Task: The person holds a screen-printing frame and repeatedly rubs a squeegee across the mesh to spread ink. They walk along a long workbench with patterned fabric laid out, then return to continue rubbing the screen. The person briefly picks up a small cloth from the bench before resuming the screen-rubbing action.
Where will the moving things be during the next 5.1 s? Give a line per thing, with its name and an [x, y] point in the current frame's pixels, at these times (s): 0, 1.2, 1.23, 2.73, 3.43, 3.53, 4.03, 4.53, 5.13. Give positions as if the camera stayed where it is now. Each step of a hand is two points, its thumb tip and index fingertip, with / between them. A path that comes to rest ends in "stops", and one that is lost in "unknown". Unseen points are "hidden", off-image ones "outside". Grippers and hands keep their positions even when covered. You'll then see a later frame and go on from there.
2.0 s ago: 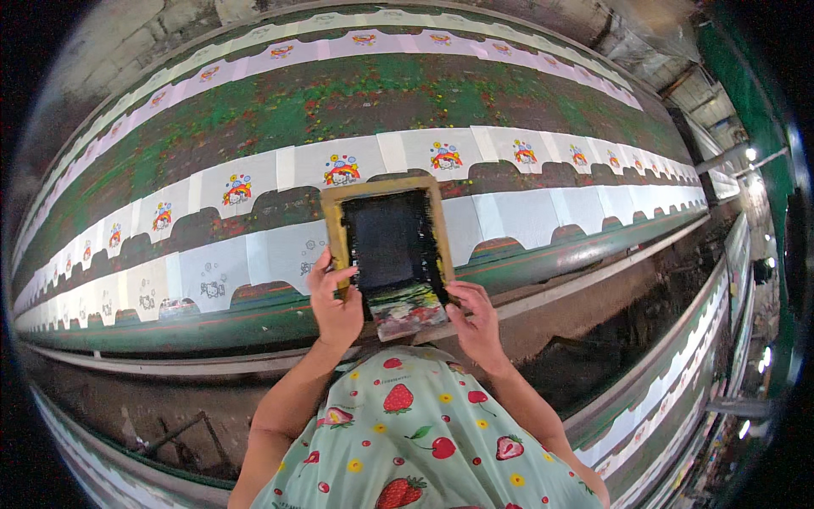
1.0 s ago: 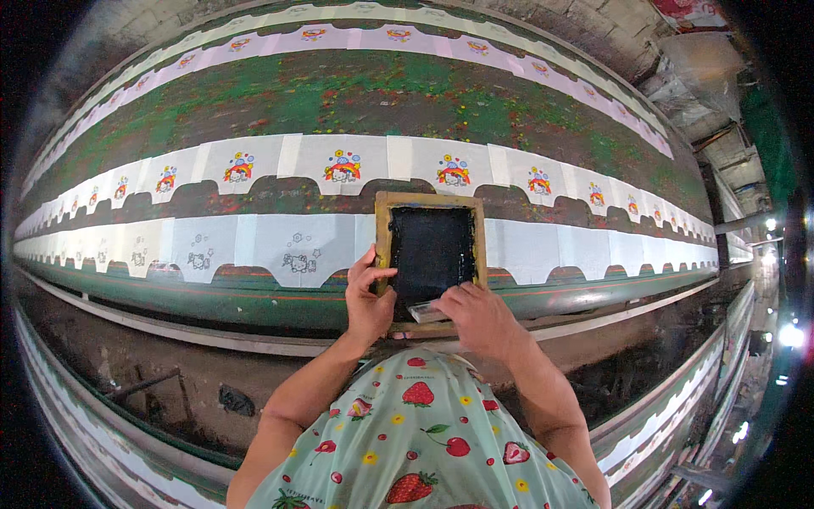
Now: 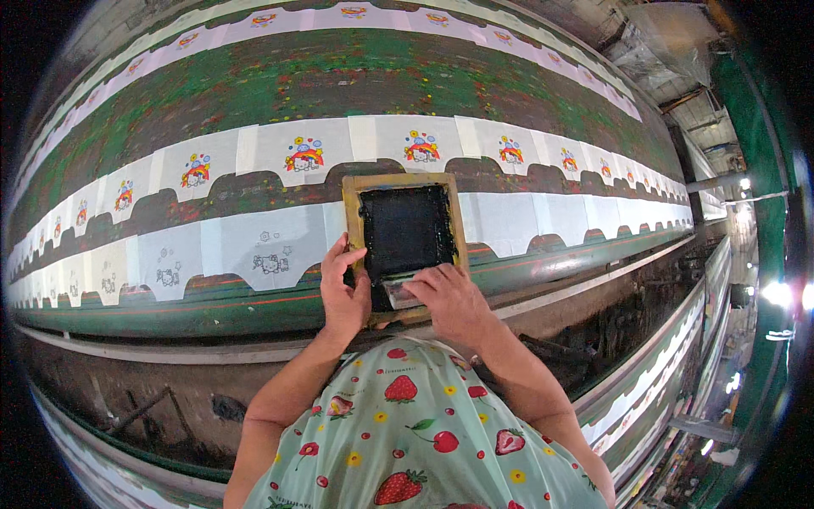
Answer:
wooden screen-printing frame: [406, 248] [505, 240] [505, 240] [507, 238] [541, 232] [552, 231] [563, 230] [565, 228] [570, 228]
paint-stained squeegee: [412, 290] [521, 288] [522, 288] [516, 278] [546, 278] [557, 274] [581, 268] [578, 248] [574, 220]
left hand: [361, 276]/[362, 252] [469, 267]/[479, 253] [469, 267]/[478, 253] [474, 266]/[481, 250] [506, 258]/[519, 246] [520, 254]/[531, 243] [538, 250]/[548, 238] [541, 249]/[546, 237] [545, 247]/[552, 237]
right hand: [428, 304]/[411, 286] [542, 300]/[544, 283] [539, 302]/[540, 285] [526, 290]/[516, 272] [569, 280]/[571, 265] [578, 276]/[580, 263] [588, 285]/[590, 270] [590, 249]/[580, 241] [588, 225]/[575, 216]

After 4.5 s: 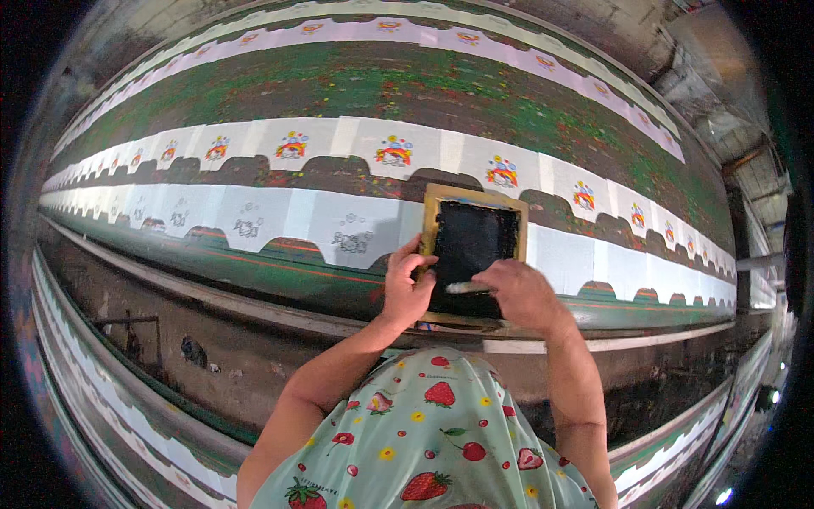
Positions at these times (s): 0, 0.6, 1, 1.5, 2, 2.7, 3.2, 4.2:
wooden screen-printing frame: [469, 257] [473, 259] [472, 259] [469, 259] [547, 271] [557, 272] stops
paint-stained squeegee: [474, 286] [477, 248] [466, 307] [465, 314] [542, 323] [560, 321] [566, 230] [556, 327]
left hand: [426, 276]/[431, 262] [429, 275]/[437, 262] [427, 275]/[436, 260] [419, 279]/[431, 261] [503, 289]/[518, 278] [517, 291]/[529, 279] [517, 287]/[529, 272] [516, 292]/[531, 271]
right hand: [498, 294]/[479, 278] [502, 259]/[480, 242] [483, 326]/[465, 303] [502, 322]/[511, 302] [569, 329]/[576, 313] [570, 335]/[561, 316] [582, 244]/[569, 229] [563, 341]/[566, 318]

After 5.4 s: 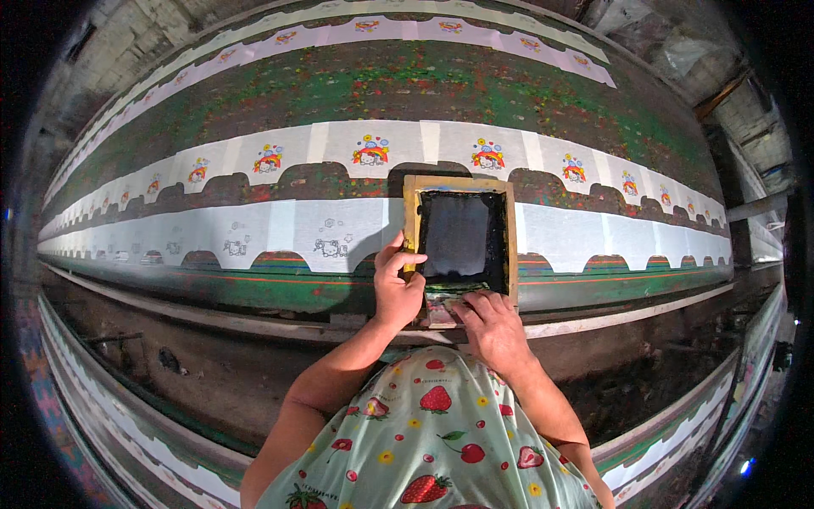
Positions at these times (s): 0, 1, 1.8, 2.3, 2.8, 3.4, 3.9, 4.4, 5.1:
wooden screen-printing frame: [460, 251] [460, 253] [458, 253] [523, 248] [564, 249] [559, 250] [561, 253] [557, 252] [567, 249]
paint-stained squeegee: [455, 309] [461, 219] [454, 312] [524, 303] [566, 302] [572, 295] [566, 207] [569, 272] [580, 300]
left hand: [414, 273]/[422, 259] [411, 271]/[417, 249] [411, 276]/[418, 253] [475, 274]/[488, 258] [521, 275]/[533, 260] [522, 277]/[531, 261] [522, 275]/[533, 256] [518, 276]/[531, 259] [528, 278]/[544, 262]
right hand: [468, 329]/[458, 305] [488, 228]/[470, 213] [469, 331]/[462, 304] [555, 311]/[561, 293] [593, 311]/[595, 295] [590, 302]/[578, 290] [584, 216]/[570, 205] [582, 281]/[569, 267] [592, 318]/[587, 300]

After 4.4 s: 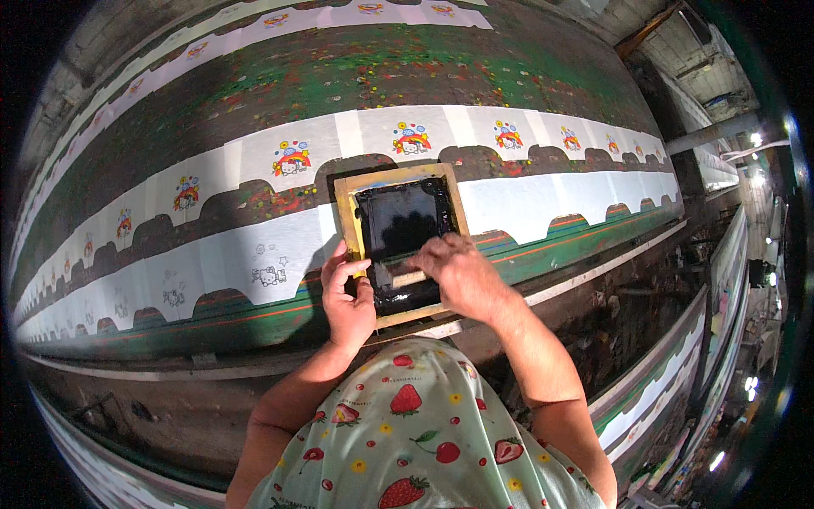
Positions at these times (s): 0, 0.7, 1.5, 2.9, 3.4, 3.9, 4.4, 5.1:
wooden screen-printing frame: [404, 246] [421, 237] [518, 221] [520, 221] [519, 221] [544, 212] [590, 206] [582, 205]
paint-stained squeegee: [416, 270] [439, 300] [537, 269] [524, 212] [534, 271] [552, 264] [597, 246] [595, 227]
left hand: [362, 282]/[366, 263] [375, 283]/[384, 263] [483, 257]/[491, 239] [488, 253]/[493, 235] [486, 253]/[488, 226] [505, 251]/[515, 229] [560, 233]/[569, 216] [557, 229]/[563, 212]
right hand: [438, 277]/[416, 263] [465, 318]/[448, 299] [557, 284]/[547, 271] [549, 222]/[527, 208] [550, 282]/[533, 265] [576, 262]/[580, 242] [614, 251]/[617, 236] [607, 226]/[598, 221]

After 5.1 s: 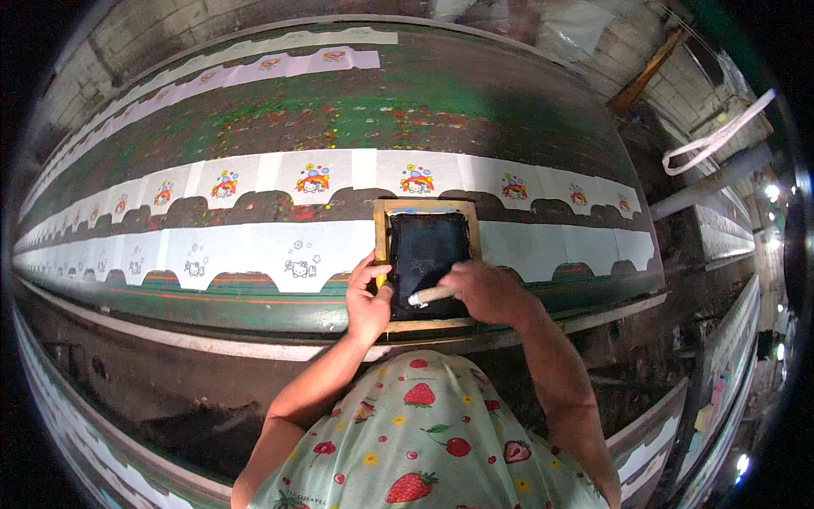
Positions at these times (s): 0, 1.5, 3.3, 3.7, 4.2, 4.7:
wooden screen-printing frame: [429, 263] [448, 261] [528, 267] [529, 264] [525, 264] [572, 257]
paint-stained squeegee: [436, 294] [454, 319] [529, 250] [535, 289] [540, 311] [578, 304]
left hand: [386, 289]/[389, 269] [404, 298]/[414, 278] [488, 287]/[495, 268] [489, 285]/[498, 268] [490, 290]/[499, 268] [542, 286]/[556, 268]
right hand: [459, 295]/[445, 286] [471, 333]/[465, 312] [549, 253]/[531, 242] [553, 297]/[536, 283] [549, 322]/[549, 300] [598, 299]/[600, 286]

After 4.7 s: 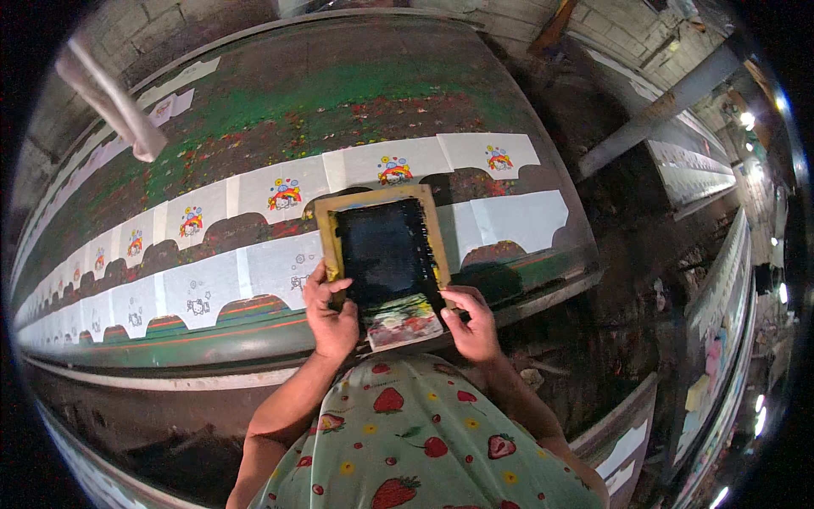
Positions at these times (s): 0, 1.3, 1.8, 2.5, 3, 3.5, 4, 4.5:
wooden screen-printing frame: [384, 261] [437, 253] [434, 257] [430, 256] [505, 238] [529, 232] stops
paint-stained squeegee: [402, 323] [426, 210] [436, 258] [447, 312] [523, 289] [545, 278] [541, 248] [523, 200]
left hand: [346, 305]/[349, 282] [392, 290]/[392, 267] [394, 291]/[395, 271] [394, 296]/[395, 264] [473, 278]/[486, 254] [501, 265]/[509, 244] [495, 260]/[497, 242] [491, 259]/[494, 242]
right hand: [445, 310]/[443, 292] [447, 213]/[429, 204] [462, 259]/[436, 251] [466, 319]/[463, 294] [551, 283]/[550, 267] [559, 294]/[558, 275] [559, 244]/[547, 239] [541, 200]/[526, 193]

